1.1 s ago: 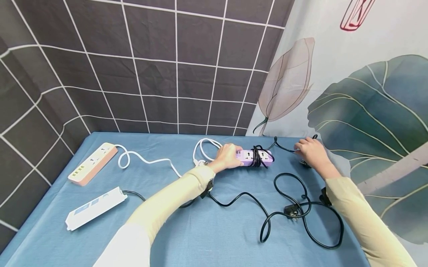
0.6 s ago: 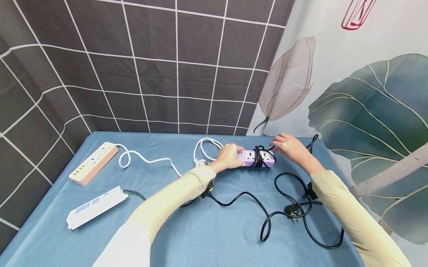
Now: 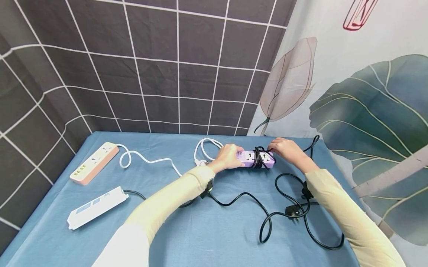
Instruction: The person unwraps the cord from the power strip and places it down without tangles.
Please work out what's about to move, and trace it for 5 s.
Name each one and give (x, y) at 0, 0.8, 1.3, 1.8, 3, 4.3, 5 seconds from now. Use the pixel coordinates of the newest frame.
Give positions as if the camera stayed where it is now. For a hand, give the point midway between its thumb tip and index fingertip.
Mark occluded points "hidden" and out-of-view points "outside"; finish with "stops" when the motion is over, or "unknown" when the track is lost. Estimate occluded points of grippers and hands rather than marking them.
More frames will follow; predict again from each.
purple power strip with black cord: (253, 159) (255, 157) (255, 157) (252, 154) (250, 151) stops
left hand: (247, 158) (251, 156) (250, 157) (246, 153) (243, 152) stops
right hand: (273, 150) (273, 144) (278, 139) (285, 137) (301, 142) (265, 137) (262, 136)

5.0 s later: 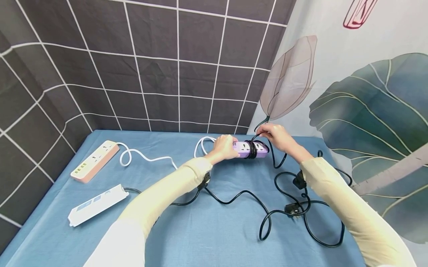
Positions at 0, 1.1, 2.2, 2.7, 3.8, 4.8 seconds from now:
purple power strip with black cord: (247, 149) (244, 142) (245, 143) (245, 147) (239, 142) (239, 141)
left hand: (241, 149) (238, 143) (239, 144) (240, 147) (233, 142) (232, 142)
right hand: (262, 135) (271, 146) (284, 135) (285, 127) (307, 138) (299, 144)

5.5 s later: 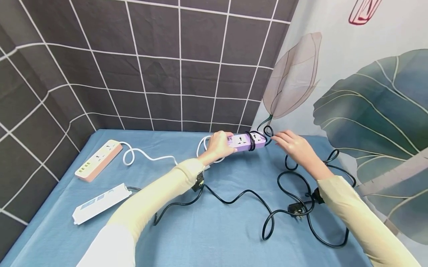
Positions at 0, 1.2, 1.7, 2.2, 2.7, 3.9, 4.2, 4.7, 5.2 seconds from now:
purple power strip with black cord: (245, 142) (245, 144) (241, 143) (239, 139) (240, 133) (250, 153) (244, 153) (237, 146) (236, 138)
left hand: (238, 143) (239, 145) (235, 144) (233, 141) (233, 137) (242, 151) (237, 151) (231, 146) (229, 140)
right hand: (278, 140) (284, 134) (296, 132) (307, 142) (307, 149) (302, 136) (309, 131) (325, 137) (338, 145)

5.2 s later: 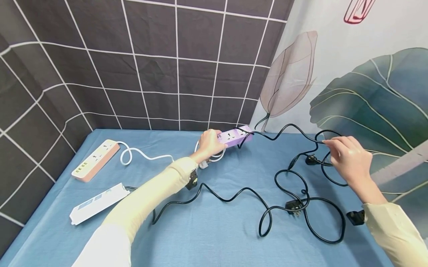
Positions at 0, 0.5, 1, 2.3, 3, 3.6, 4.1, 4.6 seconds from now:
purple power strip with black cord: (233, 136) (234, 134) (240, 136) (248, 143) (240, 145) (236, 134) (243, 144) (244, 147)
left hand: (227, 139) (228, 137) (233, 139) (241, 145) (235, 149) (232, 141) (239, 150) (242, 154)
right hand: (334, 143) (324, 150) (311, 149) (278, 146) (298, 135) (331, 128) (311, 135) (298, 139)

